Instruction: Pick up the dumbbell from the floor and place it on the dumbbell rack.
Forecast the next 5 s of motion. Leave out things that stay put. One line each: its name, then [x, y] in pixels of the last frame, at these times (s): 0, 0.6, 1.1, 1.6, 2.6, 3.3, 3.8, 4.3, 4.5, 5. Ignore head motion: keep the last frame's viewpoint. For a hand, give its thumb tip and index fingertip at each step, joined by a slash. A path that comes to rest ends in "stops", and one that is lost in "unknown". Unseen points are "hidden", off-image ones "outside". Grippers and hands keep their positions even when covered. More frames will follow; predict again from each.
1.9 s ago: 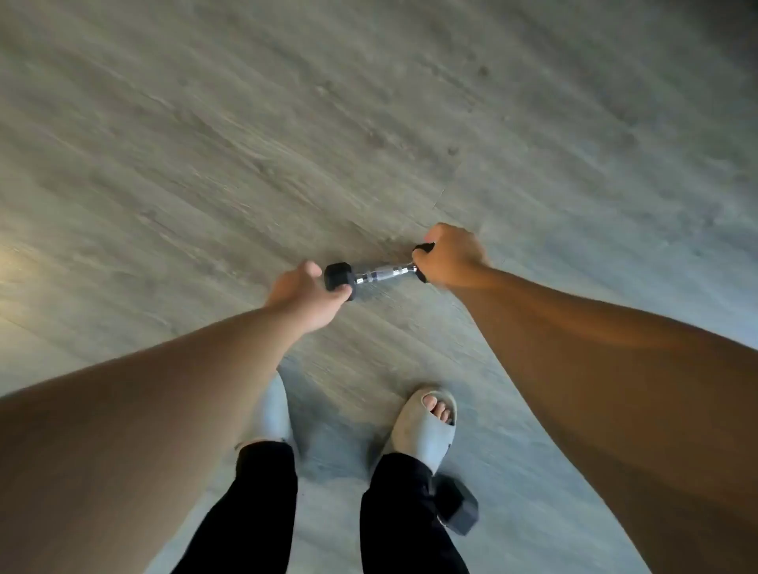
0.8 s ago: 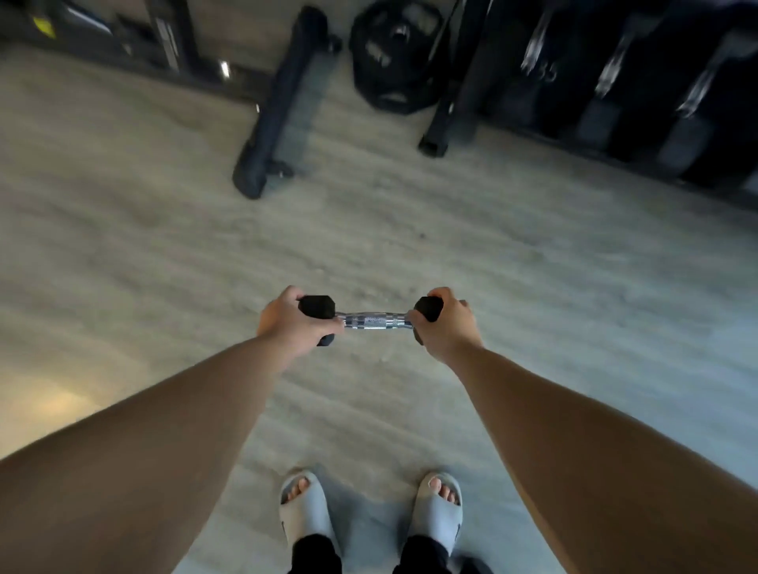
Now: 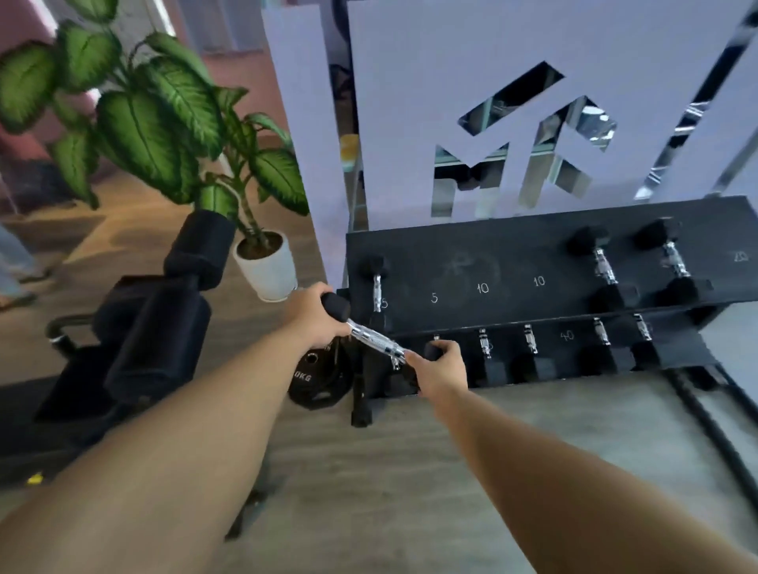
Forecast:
small black hex dumbbell: [377, 340] [423, 282] [427, 279] [436, 290] stops
medium black hex dumbbell: [377, 292] [377, 292] [377, 292] [377, 292] [377, 292] [377, 292] [379, 288] [439, 254] [470, 252] [527, 261]
left hand: [354, 329]/[340, 298] [410, 260]/[411, 234] [421, 258]/[430, 241] [428, 273]/[441, 258] [407, 264]/[412, 252] [377, 280]/[385, 260] [377, 272]/[385, 255] [434, 239]/[438, 222] [464, 237]/[466, 220] [524, 245]/[524, 228]
right hand: [406, 350]/[430, 345] [434, 298]/[451, 304] [429, 293]/[445, 306] [435, 307]/[449, 317] [417, 306]/[427, 311] [379, 306]/[393, 324] [385, 305]/[399, 317] [447, 271]/[462, 281] [476, 268]/[491, 279] [537, 279]/[556, 291]

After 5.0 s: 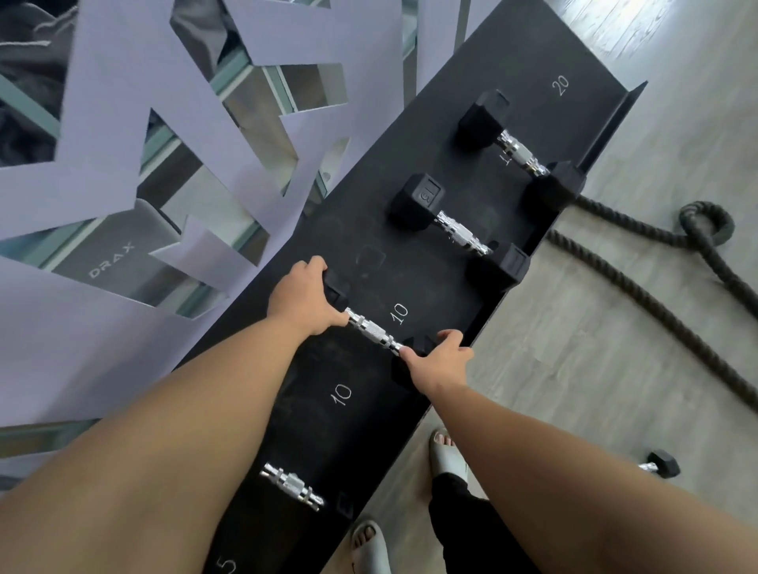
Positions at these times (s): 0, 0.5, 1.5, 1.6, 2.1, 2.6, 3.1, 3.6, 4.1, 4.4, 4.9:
medium black hex dumbbell: [374, 331] [410, 315] stops
small black hex dumbbell: [646, 467] [646, 467] [646, 467] [646, 467] [646, 467] [646, 467] [646, 467] [646, 467] [646, 467] [632, 469] [634, 483]
left hand: [352, 319]/[328, 276] [380, 296]/[373, 258] [574, 556]/[499, 492] outside outside outside outside [745, 528]/[712, 514] [631, 470]/[595, 458] [624, 474]/[597, 461] [626, 488]/[606, 468]
right hand: [406, 347]/[440, 339] [439, 340]/[463, 337] outside unknown

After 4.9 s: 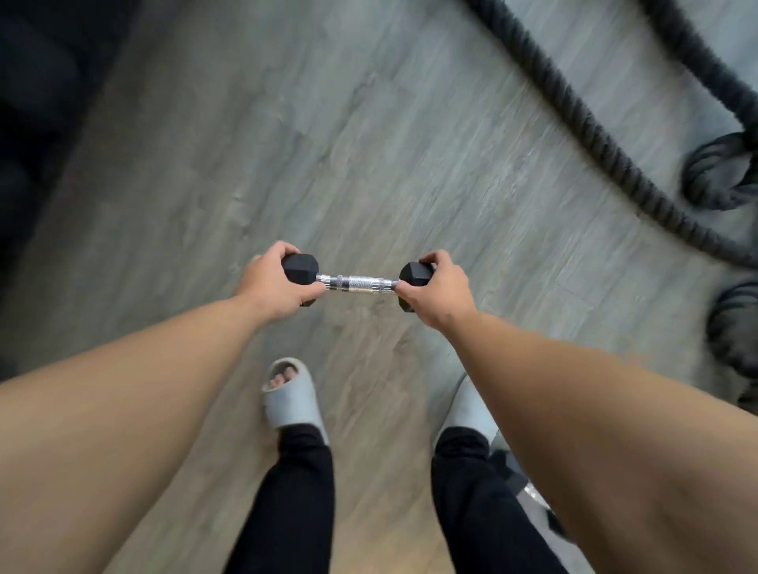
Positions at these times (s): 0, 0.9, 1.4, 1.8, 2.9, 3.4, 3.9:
small black hex dumbbell: [358, 284] hidden hidden outside outside outside hidden

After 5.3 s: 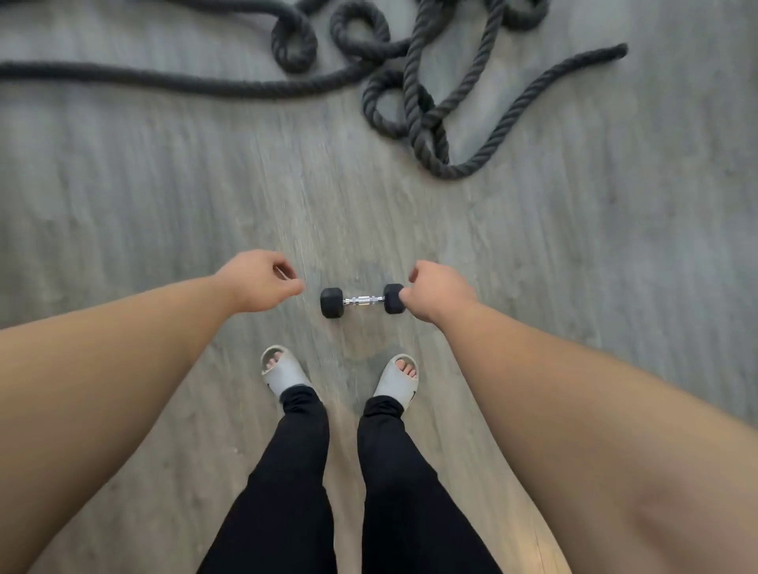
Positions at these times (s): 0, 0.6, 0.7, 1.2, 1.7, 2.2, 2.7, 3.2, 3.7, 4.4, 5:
medium black hex dumbbell: [364, 301] [367, 303] [369, 304] [355, 304] [290, 296] outside outside outside outside outside outside
left hand: [307, 284]/[295, 283] [348, 290]/[325, 282] [351, 294]/[326, 286] [332, 297]/[312, 288] [221, 300]/[189, 279] outside outside outside outside outside outside
right hand: [409, 292]/[411, 286] [378, 290]/[394, 278] [379, 292]/[397, 280] [367, 298]/[385, 283] [293, 293]/[316, 266] outside outside outside outside outside outside

